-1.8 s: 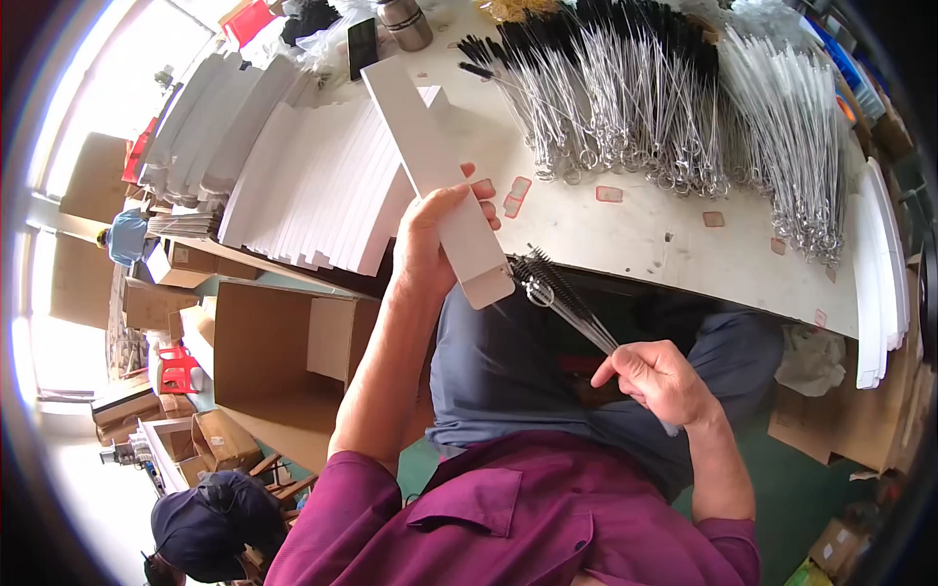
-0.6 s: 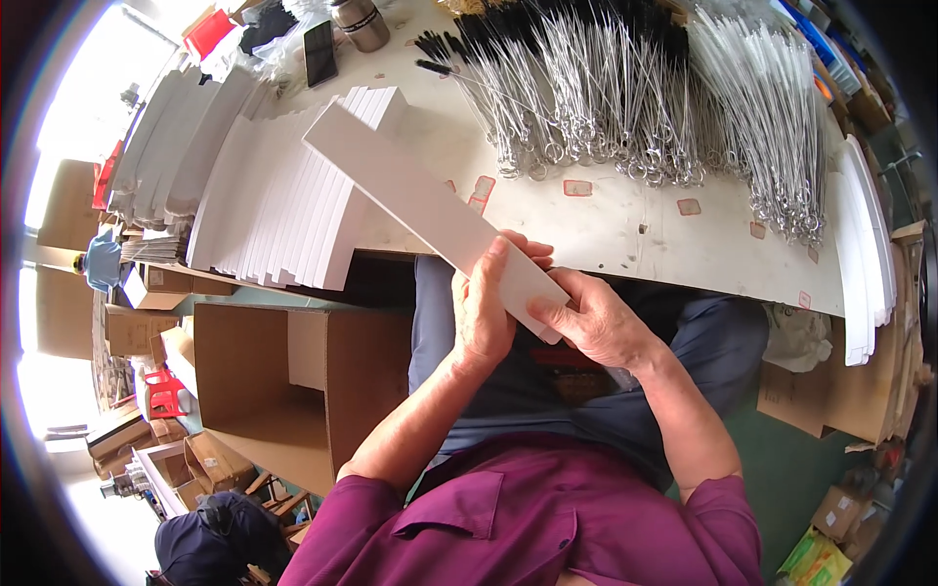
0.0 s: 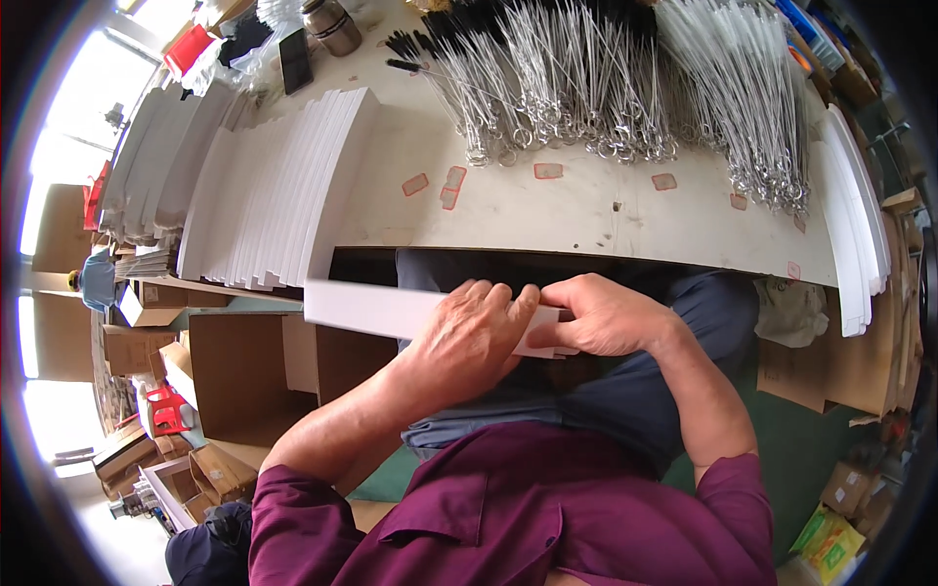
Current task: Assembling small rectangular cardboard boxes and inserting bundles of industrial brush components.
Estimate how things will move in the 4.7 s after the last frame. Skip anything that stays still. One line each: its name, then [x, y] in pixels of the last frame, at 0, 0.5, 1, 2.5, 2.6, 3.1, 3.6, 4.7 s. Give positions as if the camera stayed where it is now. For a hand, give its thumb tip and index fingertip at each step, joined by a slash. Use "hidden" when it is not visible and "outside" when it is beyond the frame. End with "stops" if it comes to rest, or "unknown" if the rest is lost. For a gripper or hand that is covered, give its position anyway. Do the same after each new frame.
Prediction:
long white cardboard box: [432, 316] [435, 353] [448, 346] [457, 352] [458, 352] [455, 355] [450, 359] [448, 362]
bundle of wire brushes: [599, 327] [592, 307] [562, 307] [563, 282] [563, 284] [553, 310] [556, 313] [532, 311]
left hand: [514, 354]/[529, 297] [503, 350]/[495, 321] [511, 349]/[494, 311] [521, 353]/[503, 309] [521, 352]/[503, 308] [518, 357]/[499, 312] stops
right hand: [524, 341]/[537, 330] [601, 269]/[624, 279] [570, 271]/[568, 281] [560, 294]/[565, 312] [558, 297]/[567, 316] [577, 280]/[561, 279] [576, 276]/[572, 285] [534, 320]/[543, 317]

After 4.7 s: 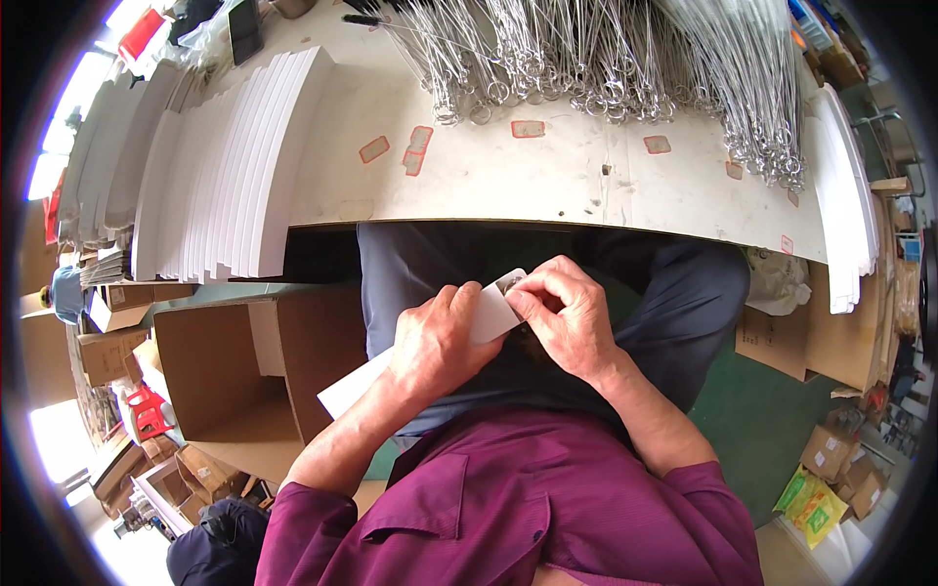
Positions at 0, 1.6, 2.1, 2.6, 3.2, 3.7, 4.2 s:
long white cardboard box: [422, 346] [469, 311] [481, 316] stops
left hand: [492, 335]/[476, 292] [499, 330]/[476, 268] [509, 331]/[498, 271] [509, 329]/[494, 276] [505, 324]/[487, 279] stops

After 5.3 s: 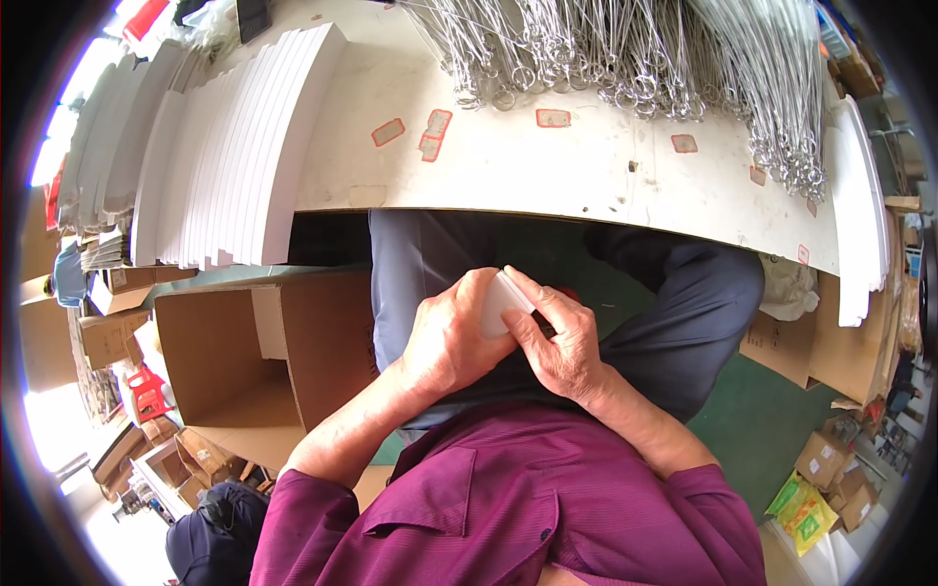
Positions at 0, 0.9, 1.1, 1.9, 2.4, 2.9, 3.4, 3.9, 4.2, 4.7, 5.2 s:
long white cardboard box: [498, 308] [251, 185] [184, 188] [167, 177] [162, 171] hidden hidden hidden hidden hidden hidden
long white cardboard box: hidden hidden hidden hidden hidden hidden [861, 223] [861, 223] [859, 221] [859, 222] [878, 192]
left hand: [515, 322]/[497, 275] [244, 244]/[230, 227] [185, 214]/[175, 202] [163, 214]/[151, 211] [158, 205]/[150, 205] [151, 190]/[133, 177] [432, 171]/[435, 132] [465, 155]/[464, 135] [460, 153]/[459, 136] [460, 154]/[462, 137] [471, 155]/[473, 137]
right hand: [505, 311]/[510, 270] [593, 178]/[589, 171] [586, 179]/[584, 174] [587, 179]/[587, 177] [583, 180]/[584, 178] [568, 185]/[569, 186] [722, 214]/[725, 212] [834, 289]/[857, 278] [831, 288]/[851, 278] [833, 289]/[855, 279] [825, 274]/[852, 266]

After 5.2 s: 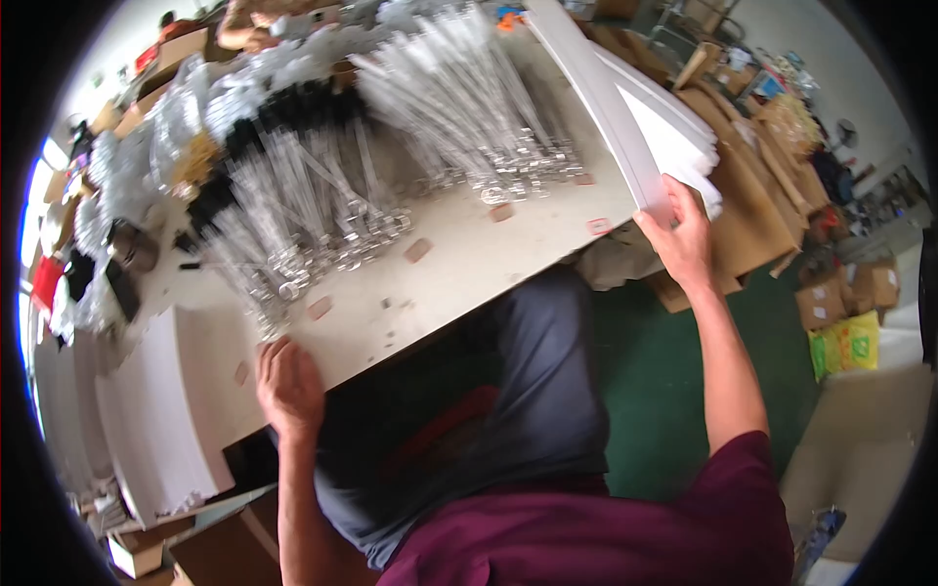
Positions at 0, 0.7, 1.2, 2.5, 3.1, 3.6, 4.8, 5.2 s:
long white cardboard box: [604, 110] [353, 364] [341, 376] [334, 385] [337, 380] [339, 376] [340, 345] [350, 349]
left hand: [300, 358]/[292, 346] [416, 387]/[388, 329] [397, 374]/[377, 321] [389, 374]/[376, 326] [402, 365]/[385, 329] [382, 382]/[358, 338] [367, 361]/[333, 324] [384, 376]/[340, 327]
right hand: [638, 215]/[661, 180] [468, 359]/[437, 311] [452, 345]/[431, 300] [422, 334]/[420, 338] [421, 363]/[397, 314] [423, 356]/[396, 311] [419, 327]/[386, 295] [388, 360]/[356, 318]

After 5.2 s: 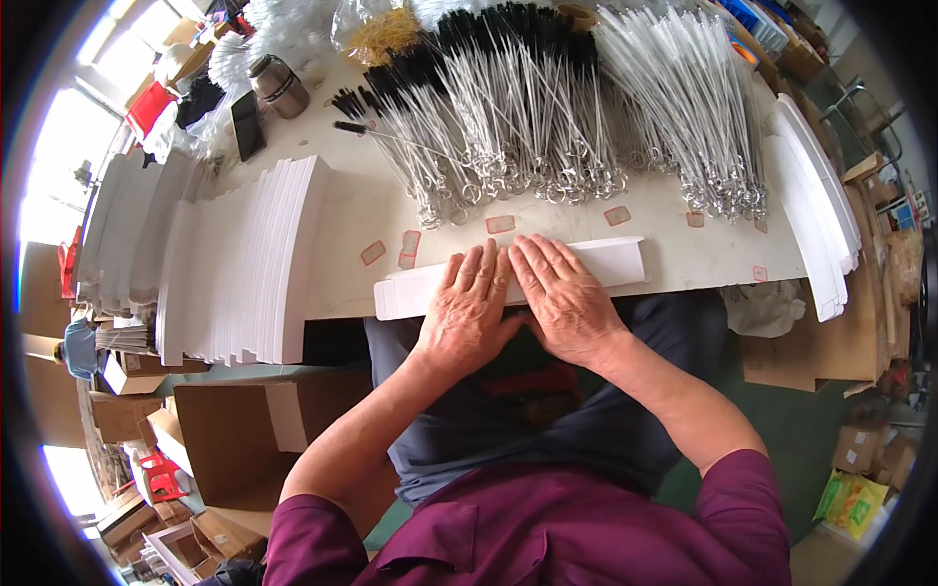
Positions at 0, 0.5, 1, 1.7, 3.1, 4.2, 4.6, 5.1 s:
long white cardboard box: [510, 277] [508, 283] [501, 365] [491, 379] [471, 428] [449, 415] stops
left hand: [518, 317]/[501, 252] [441, 325]/[412, 264] [481, 373]/[472, 331] [496, 386]/[473, 343] [526, 382]/[515, 343] [523, 389]/[504, 349] [517, 389]/[501, 351] [517, 397]/[503, 354]
right hand: [533, 303]/[524, 250] [595, 291]/[607, 233] [601, 315]/[585, 284] [553, 341]/[564, 303] [526, 362]/[527, 335] [522, 355]/[528, 354] [529, 351]/[531, 356] [530, 352]/[536, 363]

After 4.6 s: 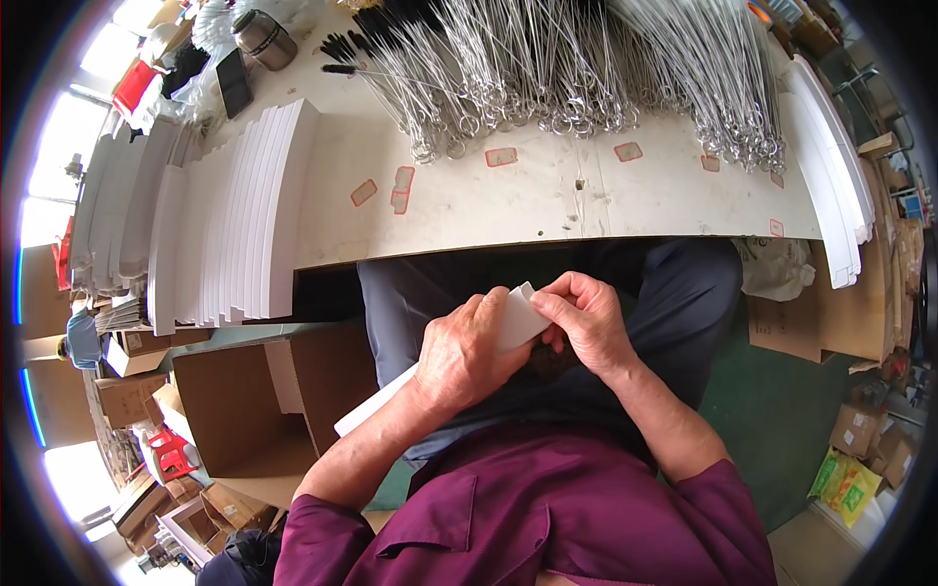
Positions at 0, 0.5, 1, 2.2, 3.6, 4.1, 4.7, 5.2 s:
long white cardboard box: [440, 360] [443, 363] [441, 364] [446, 359] [281, 213] stops
thin black-tipped wire brush: hidden hidden hidden hidden hidden [382, 98] [350, 116] [346, 109]
left hand: [522, 338]/[504, 295] [521, 346]/[507, 298] [519, 346]/[506, 300] [519, 338]/[503, 291] [371, 151]/[351, 164] [405, 115]/[390, 134] [383, 124]/[380, 138] [391, 113]/[388, 122]
right hand: [535, 295]/[537, 302] [536, 297]/[542, 309] [532, 299]/[543, 314] [517, 332]/[526, 287] [584, 197]/[585, 190] stops

